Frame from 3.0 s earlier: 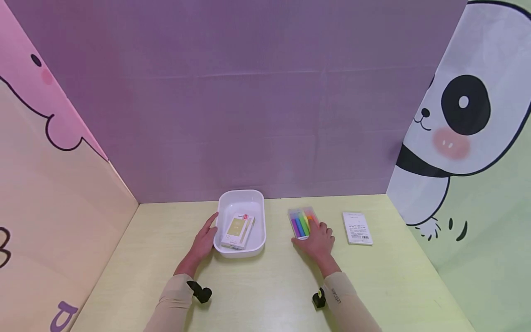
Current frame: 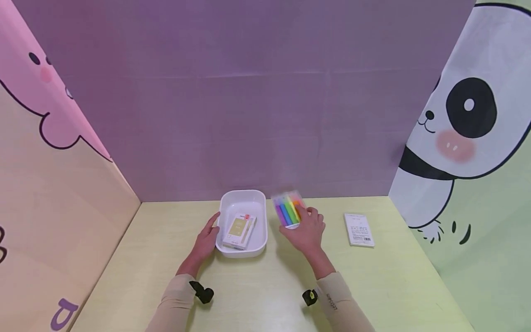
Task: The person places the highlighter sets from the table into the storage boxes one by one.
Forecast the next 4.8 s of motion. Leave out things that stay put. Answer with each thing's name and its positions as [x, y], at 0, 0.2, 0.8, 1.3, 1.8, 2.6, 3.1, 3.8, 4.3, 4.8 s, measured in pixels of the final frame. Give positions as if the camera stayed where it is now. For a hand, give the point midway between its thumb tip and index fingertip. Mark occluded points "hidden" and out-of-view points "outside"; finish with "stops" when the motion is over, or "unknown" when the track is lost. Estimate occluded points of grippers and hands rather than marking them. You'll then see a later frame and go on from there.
clear pack of rainbow highlighters: [290, 208] [288, 209] [281, 209] [273, 209] [267, 209] [259, 209] [253, 210] [244, 213] stops
right hand: [281, 213] [280, 214] [273, 214] [266, 214] [260, 213] [253, 213] [247, 214] [239, 216] stops

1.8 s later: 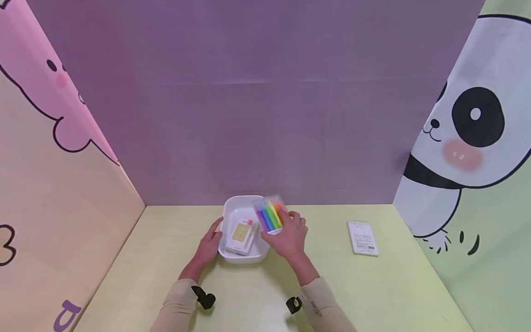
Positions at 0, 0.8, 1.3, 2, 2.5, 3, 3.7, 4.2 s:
clear pack of rainbow highlighters: [270, 214] [262, 214] [256, 215] [247, 218] [244, 219] [244, 219] [243, 230] [243, 229]
right hand: [264, 218] [256, 218] [250, 219] [242, 221] [240, 221] [239, 221] [242, 219] [253, 219]

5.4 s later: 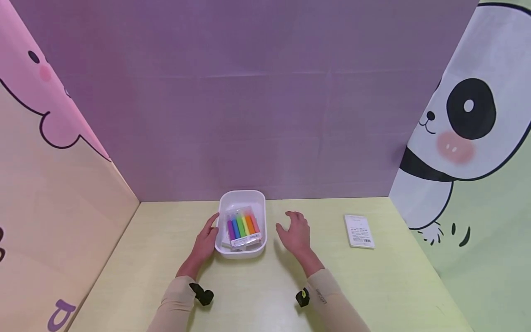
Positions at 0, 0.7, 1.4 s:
right hand: [274, 217] [283, 220] [290, 224]

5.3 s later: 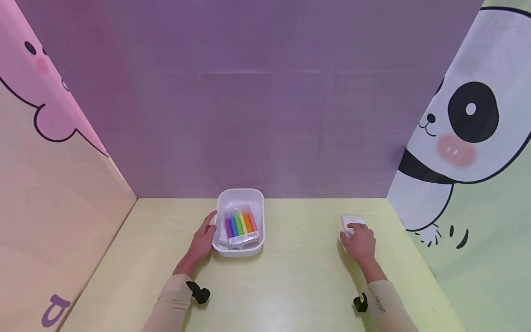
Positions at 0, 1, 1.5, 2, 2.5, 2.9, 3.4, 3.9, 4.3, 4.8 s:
flat white box with printed label: [357, 231] [356, 230] [356, 230] [356, 230] [356, 230] [355, 228] [349, 225] [344, 224] [341, 222] [332, 218]
right hand: [336, 227] [341, 230] [341, 231] [343, 231] [343, 231] [342, 229] [338, 227] [333, 226] [330, 224] [322, 220]

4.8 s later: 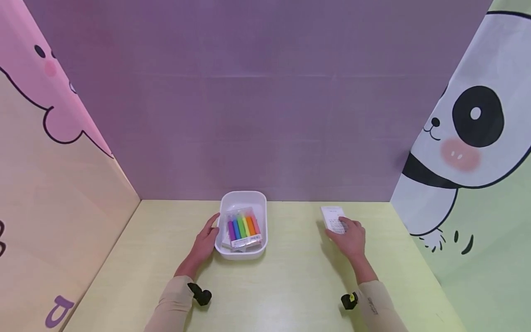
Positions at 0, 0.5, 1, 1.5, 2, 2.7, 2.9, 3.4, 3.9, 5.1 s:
flat white box with printed label: [335, 221] [328, 217] [319, 214] [310, 210] [304, 208] [292, 205] [289, 204] [282, 203] [275, 202] [255, 201]
right hand: [325, 223] [318, 219] [309, 216] [301, 213] [294, 211] [283, 208] [281, 208] [274, 207] [266, 206] [247, 206]

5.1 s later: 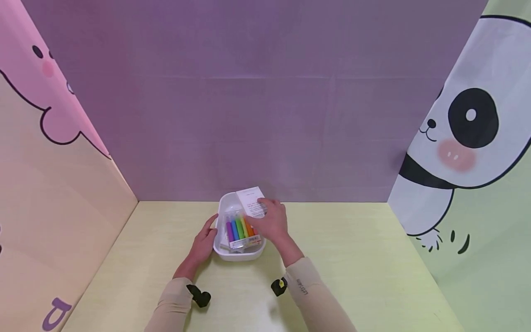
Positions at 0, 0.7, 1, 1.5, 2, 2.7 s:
flat white box with printed label: [253, 202] [245, 206] [242, 207] [240, 210] [240, 213] [239, 227]
right hand: [245, 207] [238, 211] [236, 211] [234, 214] [234, 217] [240, 219]

